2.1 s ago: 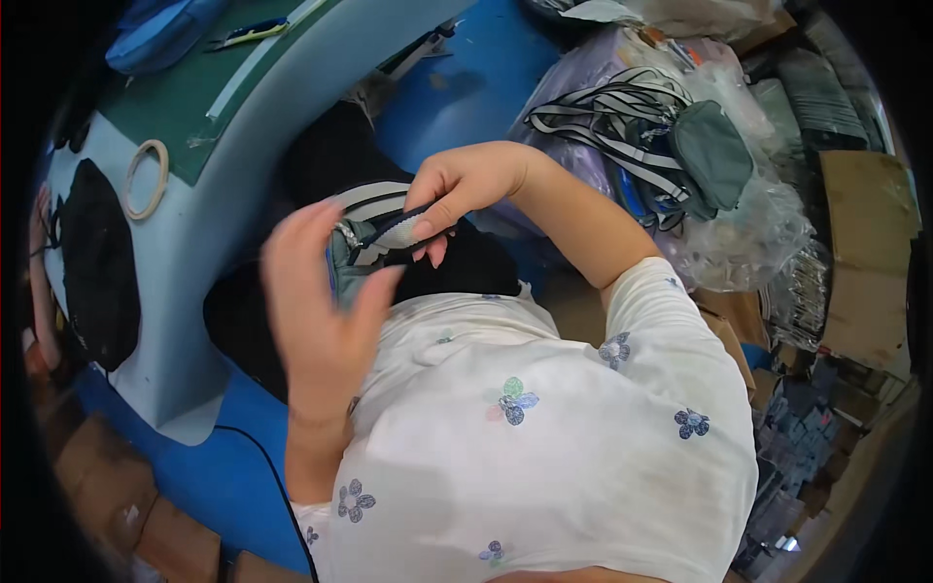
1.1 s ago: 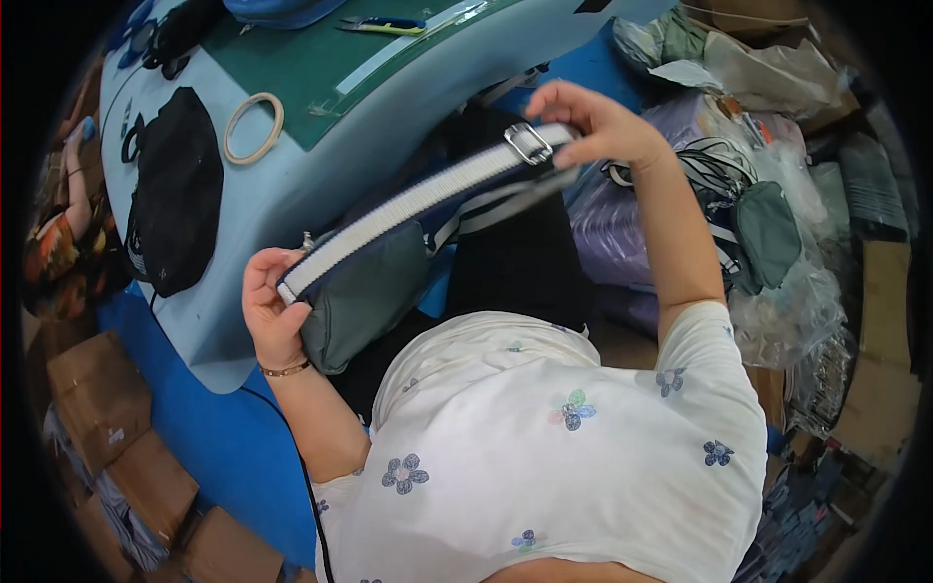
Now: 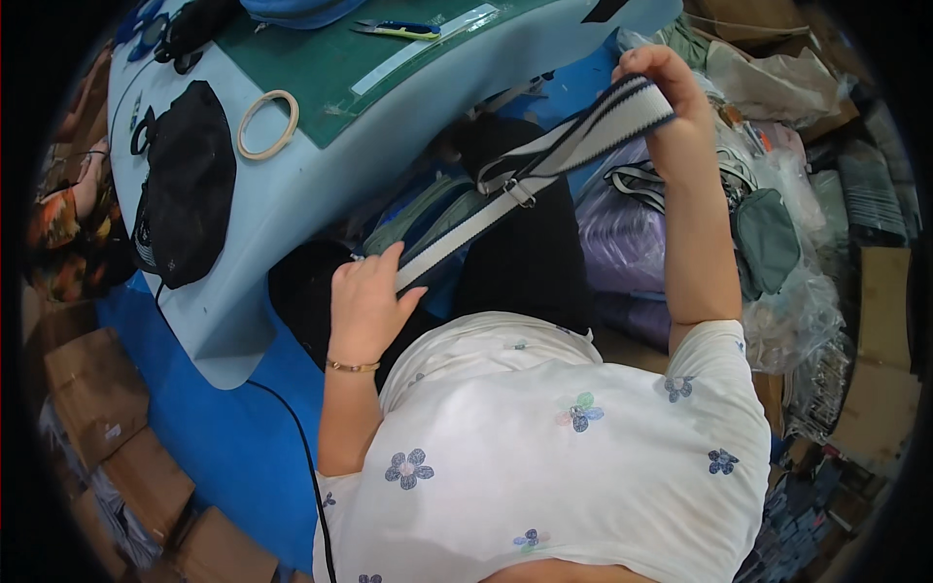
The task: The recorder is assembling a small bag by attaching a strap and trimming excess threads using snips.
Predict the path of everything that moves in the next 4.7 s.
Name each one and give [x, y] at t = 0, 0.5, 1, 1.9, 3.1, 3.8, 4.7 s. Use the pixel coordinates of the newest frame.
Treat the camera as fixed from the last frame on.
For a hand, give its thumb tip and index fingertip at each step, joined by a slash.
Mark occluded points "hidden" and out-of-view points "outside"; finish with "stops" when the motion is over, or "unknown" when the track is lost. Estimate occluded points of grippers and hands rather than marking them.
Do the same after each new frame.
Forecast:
grey-green bag with blue mesh panel and striped strap: [423, 223] [442, 229] [429, 256] [421, 260] [419, 278] [412, 268] [423, 240]
left hand: [420, 291]/[404, 242] [499, 322]/[503, 292] [514, 283]/[470, 194] [369, 212]/[350, 198] [375, 270]/[398, 261] [213, 354]/[203, 314] [356, 251]/[343, 226]
right hand: [629, 87]/[636, 65] [626, 144]/[633, 118] [520, 271]/[508, 245] [415, 204]/[371, 151] [446, 284]/[413, 244] [452, 265]/[439, 230] [462, 198]/[447, 156]

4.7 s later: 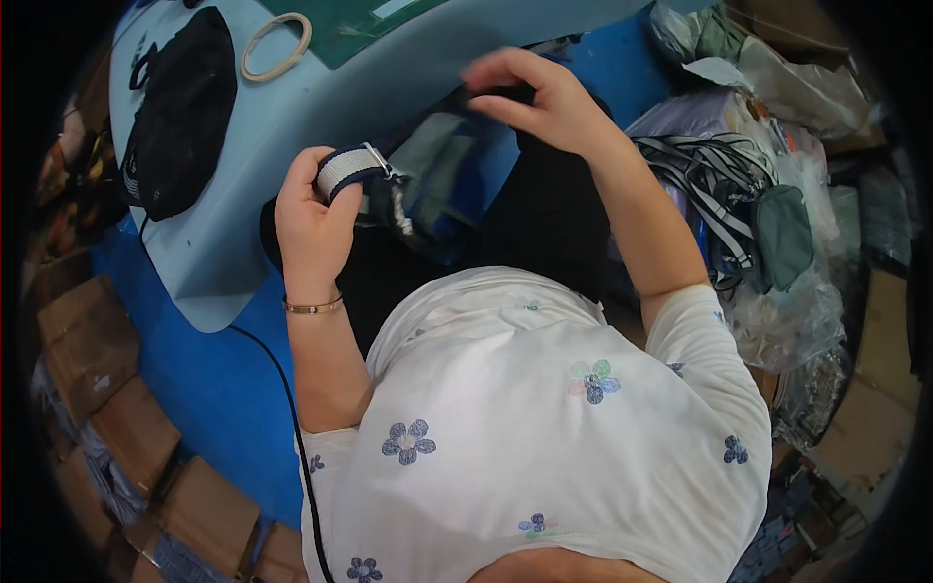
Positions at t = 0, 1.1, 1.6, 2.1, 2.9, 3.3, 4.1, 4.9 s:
grey-green bag with blue mesh panel and striped strap: [434, 175] [565, 164] [447, 174] [468, 146] [464, 162] [480, 160] [457, 154] [487, 158]
left hand: [359, 181]/[348, 153] [275, 183]/[244, 154] [362, 261]/[365, 209] [307, 286]/[298, 283] [359, 196]/[355, 200] [367, 192]/[349, 176] [407, 235]/[402, 189] [199, 223]/[180, 201]
right hand: [483, 135]/[471, 90] [765, 128]/[756, 96] [599, 129]/[589, 101] [587, 130]/[587, 116] [623, 158]/[621, 146] [652, 178]/[651, 160] [466, 201]/[454, 178] [652, 94]/[648, 103]

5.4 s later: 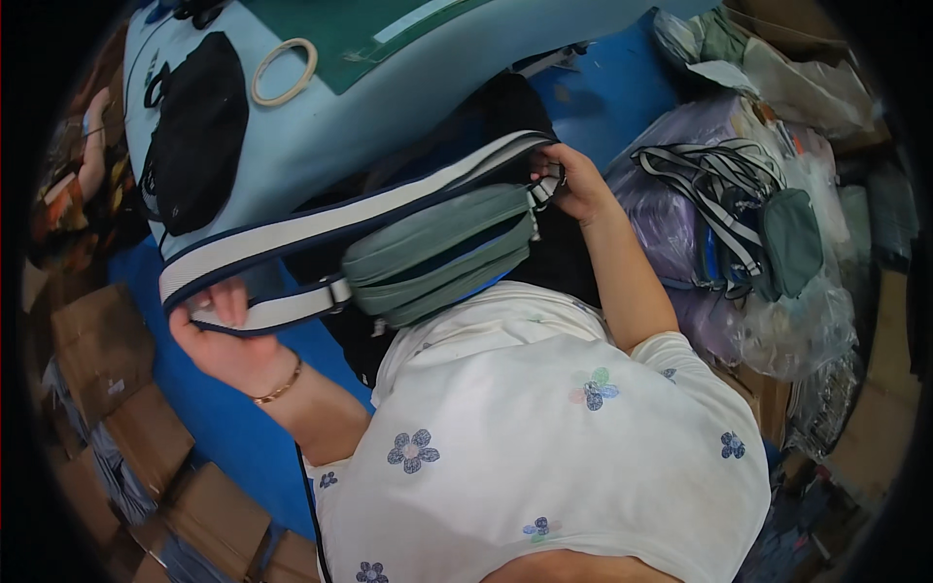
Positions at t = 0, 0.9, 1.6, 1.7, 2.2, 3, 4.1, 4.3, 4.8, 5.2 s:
grey-green bag with blue mesh panel and striped strap: [440, 254] [451, 187] [515, 214] [519, 213] [574, 220] [521, 215] [513, 232] [521, 237] [525, 228] [538, 248]
left hand: [183, 303]/[182, 269] [492, 255]/[473, 217] [377, 227]/[382, 218] [374, 226]/[380, 216] [437, 241]/[454, 223] [523, 273]/[530, 244] [530, 312]/[556, 301] [446, 220]/[450, 208] [454, 173]/[456, 151] [450, 233]/[452, 220]
right hand: [545, 148]/[545, 153] [537, 162]/[539, 168] [733, 149]/[720, 176] [743, 149]/[729, 175] [694, 154]/[699, 168] [646, 222]/[651, 211] [584, 212]/[588, 198] [588, 212]/[590, 196] [611, 215]/[595, 173] [623, 246]/[600, 201]

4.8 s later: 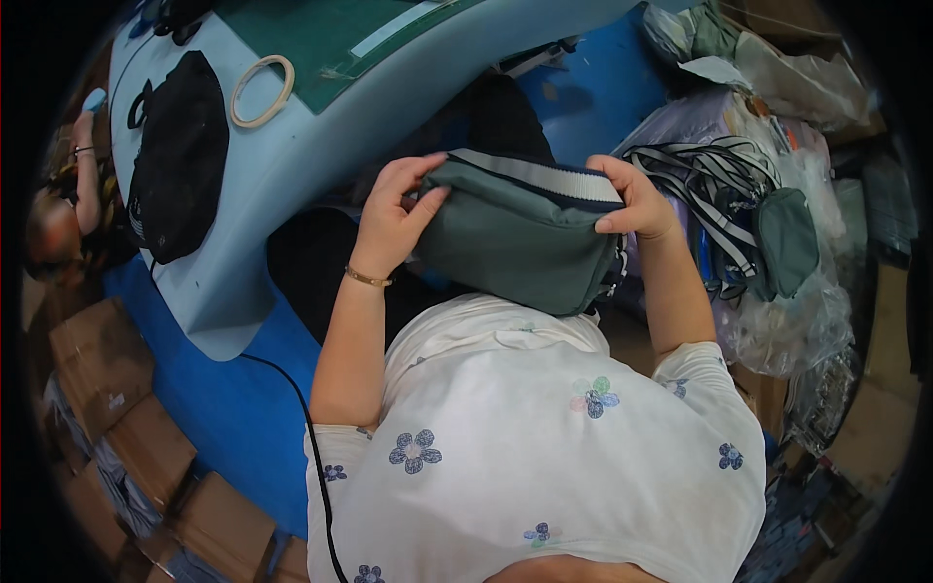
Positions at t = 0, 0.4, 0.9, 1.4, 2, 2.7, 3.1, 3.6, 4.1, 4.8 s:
grey-green bag with blue mesh panel and striped strap: [513, 240] [526, 261] [544, 295] [541, 274] [524, 240] [525, 244] [515, 248] [538, 235] [515, 235] [507, 221]
left hand: [439, 185]/[440, 162] [436, 248]/[438, 235] [491, 339]/[494, 337] [480, 302]/[482, 303] [445, 204]/[461, 198] [494, 247]/[488, 230] [458, 241]/[443, 226] [474, 255]/[461, 251] [460, 230]/[444, 230] [442, 205]/[434, 220]
right hand: [601, 225]/[584, 181] [614, 256]/[590, 209] [516, 166]/[515, 157] [511, 153]/[515, 147] [552, 187]/[555, 155] [516, 210]/[517, 192] [507, 223]/[510, 202] [477, 257]/[486, 241] [485, 180]/[502, 175] [545, 126]/[547, 111]

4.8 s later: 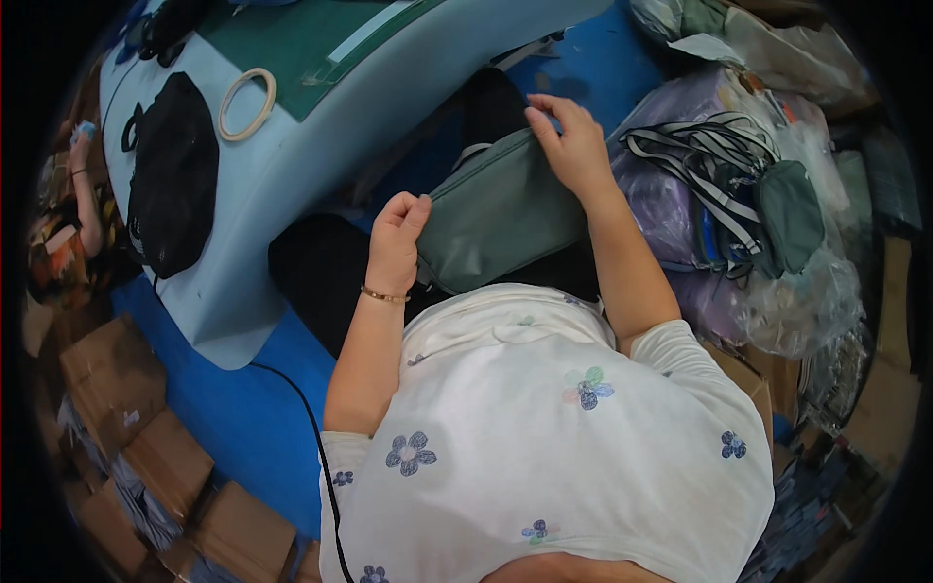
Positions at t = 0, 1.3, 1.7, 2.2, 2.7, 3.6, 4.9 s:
grey-green bag with blue mesh panel and striped strap: [499, 213] [498, 234] [483, 242] [446, 264] [467, 271] [482, 251] [482, 247]
left hand: [432, 202]/[426, 217] [501, 206]/[488, 176] [490, 248]/[472, 226] [463, 300]/[469, 287] [452, 298]/[457, 277] [482, 280]/[489, 261] [410, 272]/[393, 221]
right hand: [529, 114]/[530, 100] [523, 178]/[524, 169] [518, 203]/[502, 192] [497, 278]/[465, 254] [516, 279]/[508, 261] [515, 283]/[503, 274] [560, 273]/[550, 255]

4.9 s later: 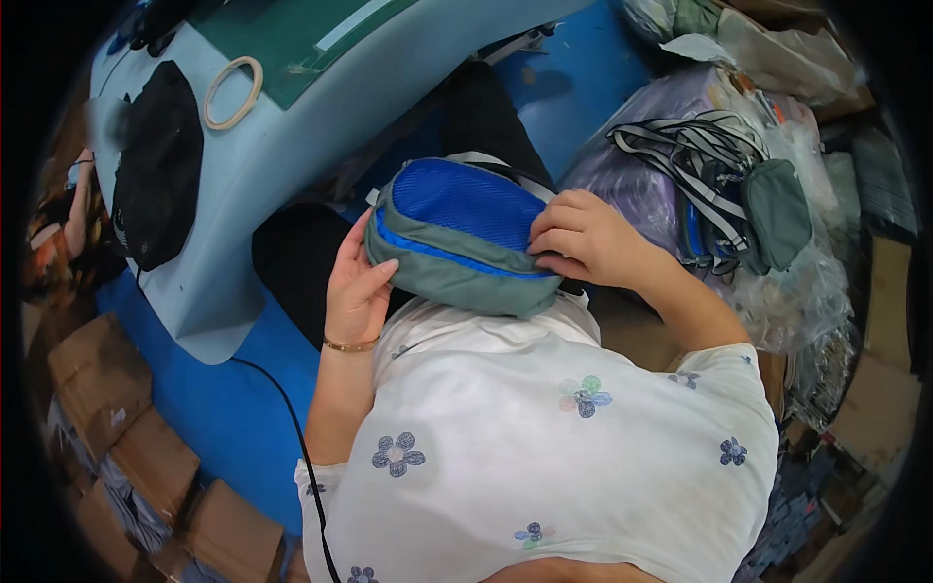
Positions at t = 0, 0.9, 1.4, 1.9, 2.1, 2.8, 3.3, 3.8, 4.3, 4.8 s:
grey-green bag with blue mesh panel and striped strap: [466, 238] [470, 234] [478, 207] [467, 207] [479, 216] [501, 202] [510, 173] [501, 176] [489, 179] [497, 178]
left hand: [393, 263]/[376, 211] [382, 230]/[388, 213] [392, 219]/[381, 216] [390, 221]/[367, 188] [395, 239]/[394, 230] [435, 222]/[437, 202] [474, 232]/[465, 219] [494, 244]/[462, 245] [488, 255]/[457, 259] [508, 269]/[483, 274]
right hand: [545, 265]/[535, 246] [525, 271]/[542, 265] [578, 166]/[571, 194] [519, 232]/[529, 201] [545, 215]/[549, 208] [569, 176]/[576, 165] [544, 250]/[546, 243] [535, 258]/[540, 254] [546, 192]/[552, 167] [546, 137]/[523, 143]

